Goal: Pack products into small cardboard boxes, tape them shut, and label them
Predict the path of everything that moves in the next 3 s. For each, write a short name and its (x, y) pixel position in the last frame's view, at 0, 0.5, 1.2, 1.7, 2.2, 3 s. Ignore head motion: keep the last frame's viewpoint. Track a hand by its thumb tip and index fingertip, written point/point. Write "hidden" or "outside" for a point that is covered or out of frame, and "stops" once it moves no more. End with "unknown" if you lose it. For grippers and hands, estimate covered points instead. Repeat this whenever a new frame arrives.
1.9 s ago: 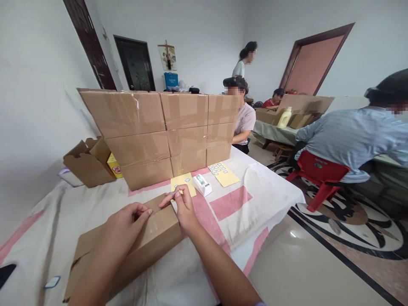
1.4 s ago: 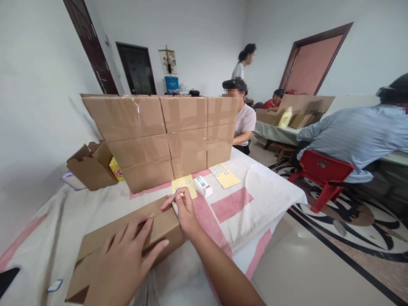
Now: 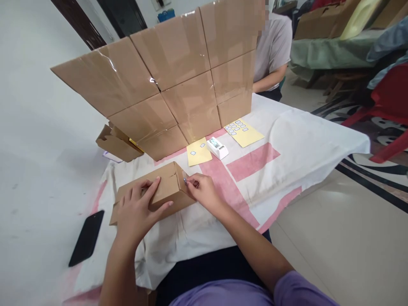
small cardboard box: (155, 194) (156, 192) (149, 195) (148, 197) (168, 176) (166, 182)
small blue-edged label: (186, 180) (186, 181) (177, 193) (116, 247) (131, 217) (131, 204)
left hand: (168, 199)/(158, 179) (169, 199)/(158, 179) (163, 209)/(157, 189) (110, 246)/(111, 238) (129, 218)/(133, 216) (128, 205)/(133, 203)
right hand: (189, 183)/(185, 184) (189, 183)/(185, 185) (184, 197)/(175, 198) (166, 199)/(155, 171) (184, 167)/(178, 151) (179, 174)/(173, 155)

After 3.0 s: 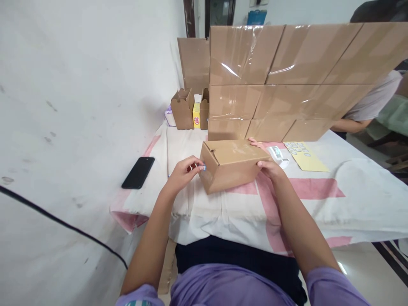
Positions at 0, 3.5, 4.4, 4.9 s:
small cardboard box: (183, 110) (183, 110) (183, 110) (230, 182)
purple tissue pack: (170, 116) (227, 134) (282, 119) (262, 140)
left hand: (204, 167)/(203, 168) (218, 130)/(216, 128) (243, 157)/(277, 138) (230, 186)/(232, 187)

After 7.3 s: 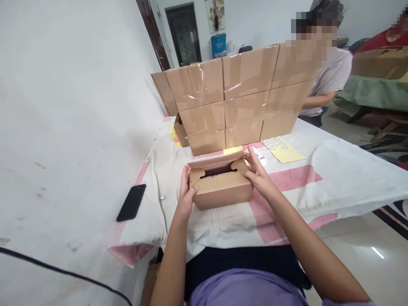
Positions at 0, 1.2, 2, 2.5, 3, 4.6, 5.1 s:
left hand: (195, 186)/(187, 166) (223, 192)/(219, 175) (223, 192)/(219, 175) (223, 192)/(218, 175) (222, 191)/(216, 176) stops
right hand: (243, 172)/(244, 149) (256, 154)/(261, 154) (265, 158)/(267, 161) (263, 161)/(264, 163) (261, 162)/(264, 164) unknown

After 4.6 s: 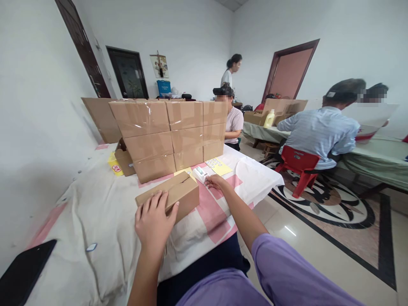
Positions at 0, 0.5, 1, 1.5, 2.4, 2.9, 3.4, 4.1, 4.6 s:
small cardboard box: (171, 198) (172, 199) (172, 199) (170, 202) (162, 202) (163, 201) (164, 200) (162, 195) (174, 194)
clear tape strip: hidden hidden hidden hidden (162, 189) hidden hidden hidden (170, 198)
left hand: (174, 202)/(166, 193) (174, 202)/(166, 192) (175, 202)/(168, 192) (160, 209)/(160, 194) (173, 205)/(164, 193) (173, 205)/(165, 195) (174, 205)/(165, 194) (173, 208)/(165, 195) (166, 211)/(165, 194)

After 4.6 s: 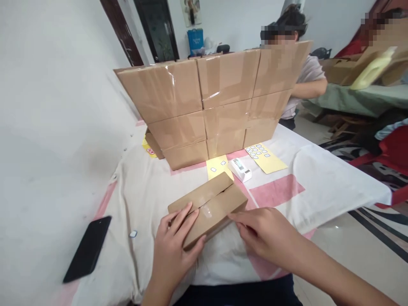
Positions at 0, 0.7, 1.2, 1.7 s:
small cardboard box: (208, 211) (206, 203) (206, 202) (193, 194)
small blue-edged label: (214, 169) (213, 162) (213, 158) (233, 164)
clear tape strip: (207, 212) (207, 212) (207, 212) (182, 196)
left hand: (198, 232)/(196, 212) (190, 234)/(188, 221) (187, 234)/(186, 221) (170, 216)/(172, 202)
right hand: (243, 223)/(235, 224) (218, 166)/(212, 169) (219, 163)/(216, 167) (232, 187)/(233, 185)

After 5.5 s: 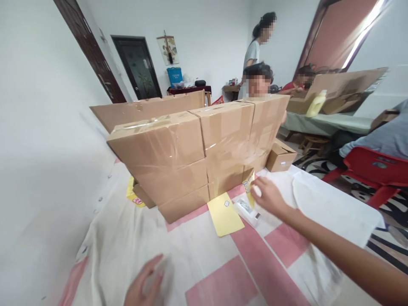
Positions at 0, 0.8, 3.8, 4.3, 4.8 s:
small cardboard box: (143, 195) (146, 183) (203, 296) (205, 300) outside
yellow product carton: (134, 194) (134, 194) (192, 251) (191, 237) outside
left hand: (153, 261)/(152, 249) (153, 208)/(142, 198) (164, 273)/(168, 256) (154, 268)/(163, 257) (162, 270)/(169, 259)
right hand: (252, 188)/(249, 186) (151, 227)/(147, 217) (216, 234)/(211, 226) (207, 236)/(200, 227) (217, 294)/(196, 276)

